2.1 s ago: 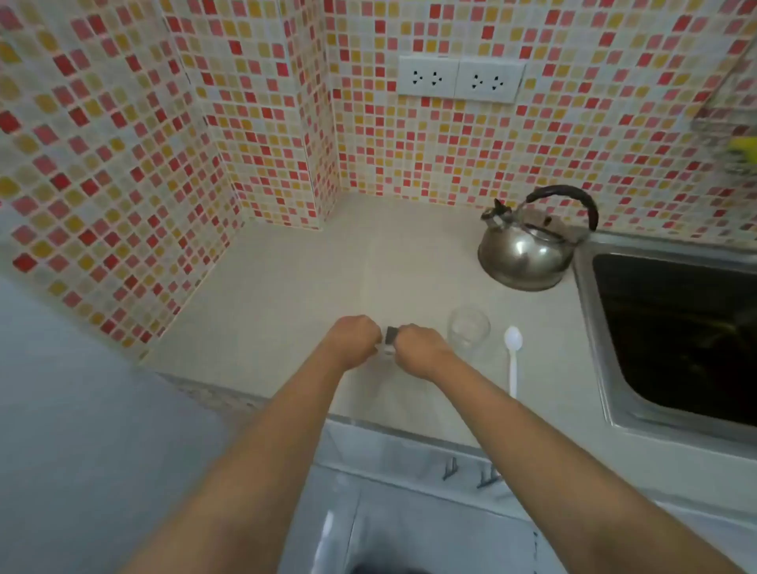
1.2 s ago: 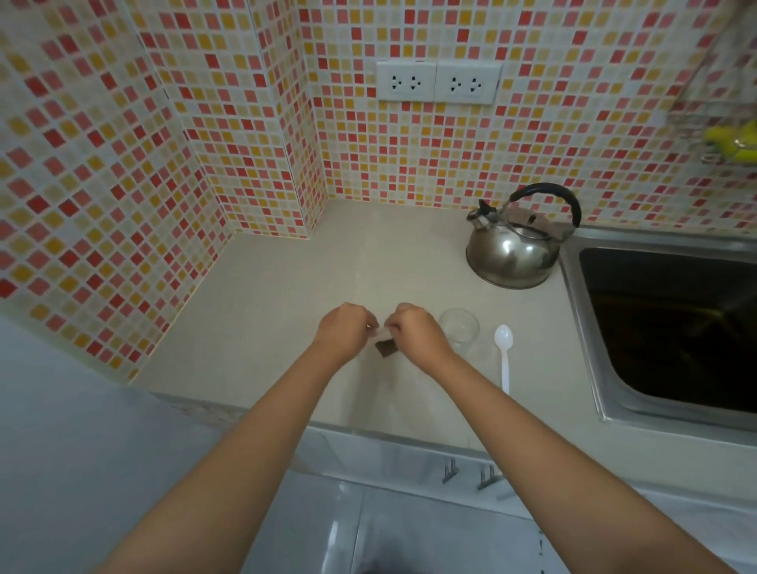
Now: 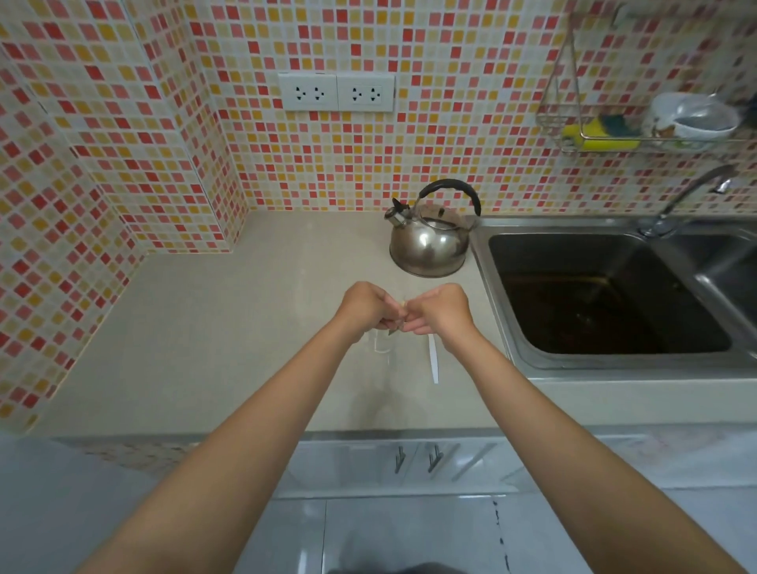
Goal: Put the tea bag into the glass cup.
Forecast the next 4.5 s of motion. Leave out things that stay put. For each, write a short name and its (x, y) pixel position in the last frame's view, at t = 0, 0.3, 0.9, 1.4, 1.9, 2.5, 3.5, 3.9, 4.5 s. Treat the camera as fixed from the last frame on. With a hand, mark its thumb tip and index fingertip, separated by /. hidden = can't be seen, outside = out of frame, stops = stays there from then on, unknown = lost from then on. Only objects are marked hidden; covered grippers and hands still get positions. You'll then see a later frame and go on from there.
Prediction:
small clear tea sachet: (396, 324) (394, 324) (388, 316) (389, 306) (387, 299) (377, 287) (362, 289) (372, 302) (381, 305)
white plastic spoon: (433, 353) (433, 353) (433, 353) (433, 353) (433, 353) (433, 353) (420, 286) (420, 302) (417, 306)
left hand: (400, 320)/(397, 317) (405, 317)/(397, 315) (387, 310)/(389, 309) (385, 295)/(383, 294) (398, 312)/(392, 277) (387, 295)/(385, 268) (379, 297)/(374, 268) (379, 312)/(382, 285) (372, 306)/(378, 301)
right hand: (407, 311)/(409, 314) (408, 309)/(404, 316) (404, 304)/(398, 311) (398, 293)/(403, 309) (400, 286)/(402, 301) (430, 282)/(430, 297) (435, 298)/(431, 294) (433, 310)/(428, 308) (442, 309)/(430, 307)

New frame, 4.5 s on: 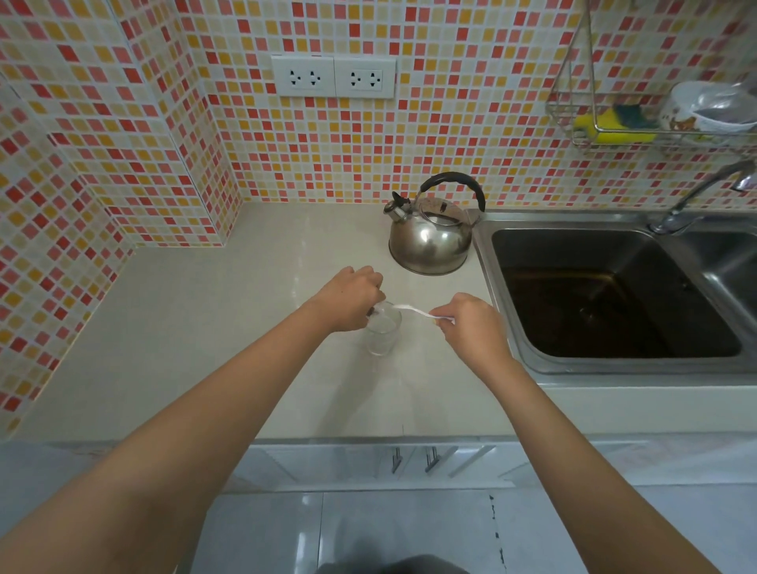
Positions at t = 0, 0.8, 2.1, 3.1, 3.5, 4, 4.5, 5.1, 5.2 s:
small clear tea sachet: (378, 308) (387, 315) (346, 302) (376, 291) (377, 293) (378, 300) (336, 298) (310, 350) (312, 351)
white plastic spoon: (416, 310) (417, 314) (433, 348) stops
left hand: (369, 309)/(376, 303) (373, 301)/(384, 302) (360, 314)/(354, 286) (388, 303)/(379, 275) (374, 286)/(374, 288) (374, 296)/(370, 297) (334, 311)/(318, 298) (302, 347)/(303, 339) (301, 347)/(303, 341)
right hand: (442, 314)/(430, 310) (442, 314)/(428, 304) (431, 362)/(436, 360) (385, 292)/(381, 294) (385, 287)/(383, 285) (383, 295)/(383, 300) (362, 307)/(355, 300) (331, 350)/(322, 341) (332, 354)/(324, 351)

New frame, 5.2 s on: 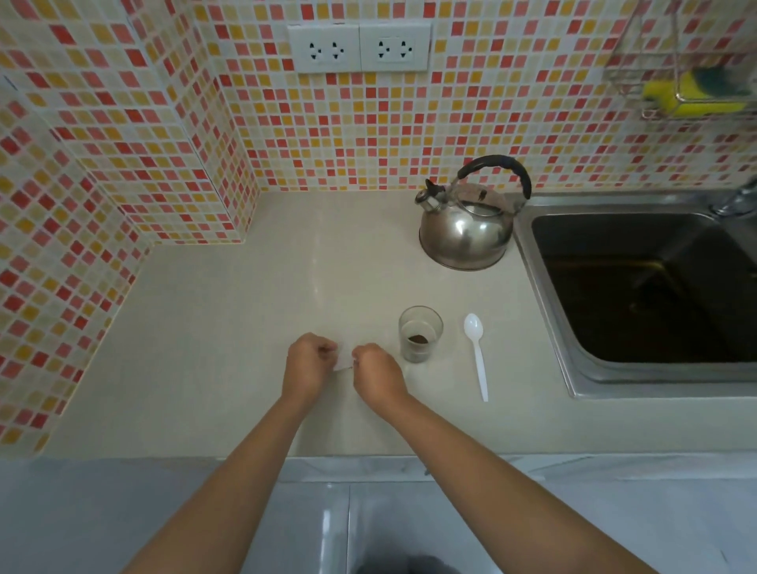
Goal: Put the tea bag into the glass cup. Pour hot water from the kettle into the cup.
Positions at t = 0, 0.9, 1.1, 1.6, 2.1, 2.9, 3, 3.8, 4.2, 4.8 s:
steel kettle with black handle: (466, 227) (466, 227) (466, 227) (466, 227) (469, 226) (508, 242) (515, 257) (527, 336) (530, 334) (535, 334)
left hand: (332, 356)/(333, 349) (389, 266)/(381, 243) (420, 220)/(410, 198) (429, 185)/(428, 178) (432, 187)/(429, 187) (453, 206)/(446, 190) (454, 222)/(448, 205) (445, 305)/(446, 291) stops
right hand: (366, 363)/(357, 359) (445, 263)/(474, 226) (467, 231)/(497, 193) (484, 179)/(492, 150) (475, 177)/(472, 162) (496, 179)/(482, 154) (500, 196)/(484, 170) (491, 277)/(473, 257) (484, 279)/(467, 261) (483, 278)/(468, 264)

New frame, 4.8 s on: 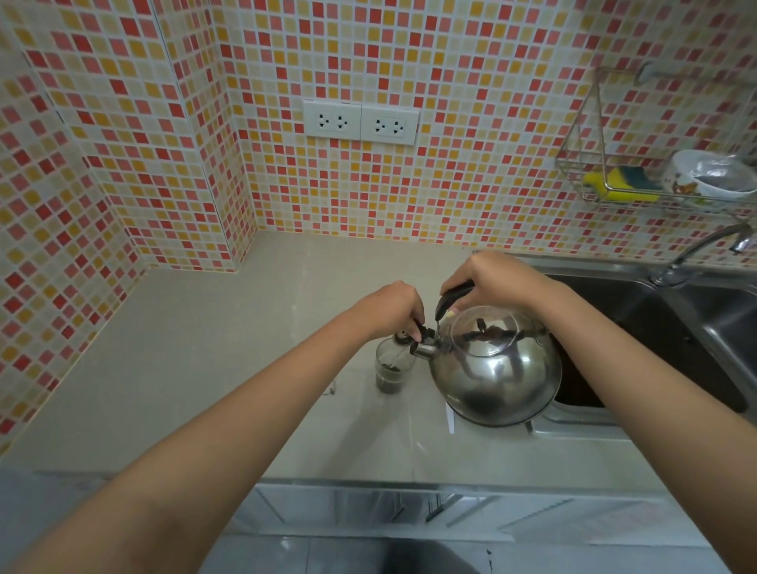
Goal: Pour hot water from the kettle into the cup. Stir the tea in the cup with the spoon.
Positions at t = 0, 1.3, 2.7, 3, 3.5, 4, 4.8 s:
steel kettle with black handle: (494, 366) (499, 363) (464, 306) (452, 285) (447, 278) stops
left hand: (418, 334)/(420, 320) (419, 335)/(423, 322) (415, 271)/(415, 262) (412, 254)/(410, 246) (414, 247)/(410, 242) (415, 246)/(412, 239) (401, 381)/(390, 334)
right hand: (450, 311)/(439, 299) (452, 310)/(442, 301) (467, 255)/(461, 237) (460, 241)/(452, 227) (459, 237)/(451, 229) (465, 234)/(454, 229) (446, 353)/(456, 347)

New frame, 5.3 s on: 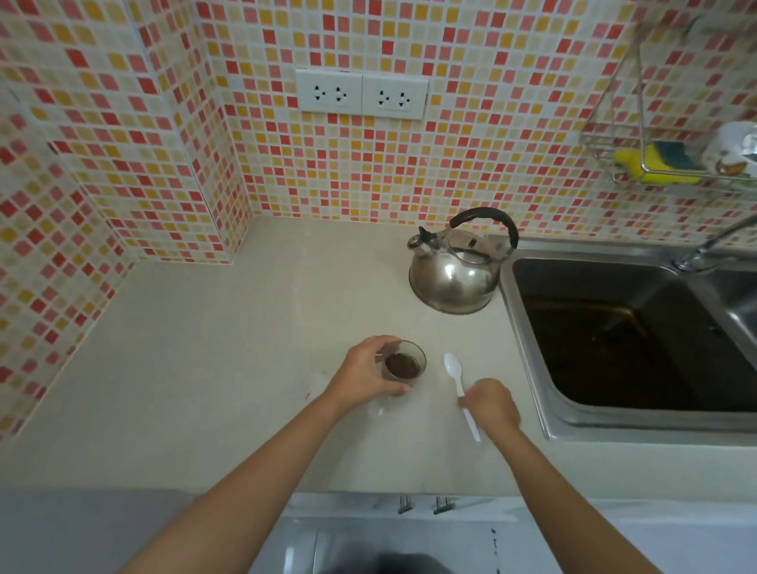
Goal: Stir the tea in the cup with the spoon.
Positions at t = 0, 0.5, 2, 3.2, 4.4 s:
white plastic spoon: (460, 392) (443, 345) (418, 353) (419, 358) (415, 361)
right hand: (460, 400)/(467, 407) (464, 346)/(452, 347) (420, 345)/(416, 355) (423, 340)/(419, 356) (417, 347)/(413, 359)

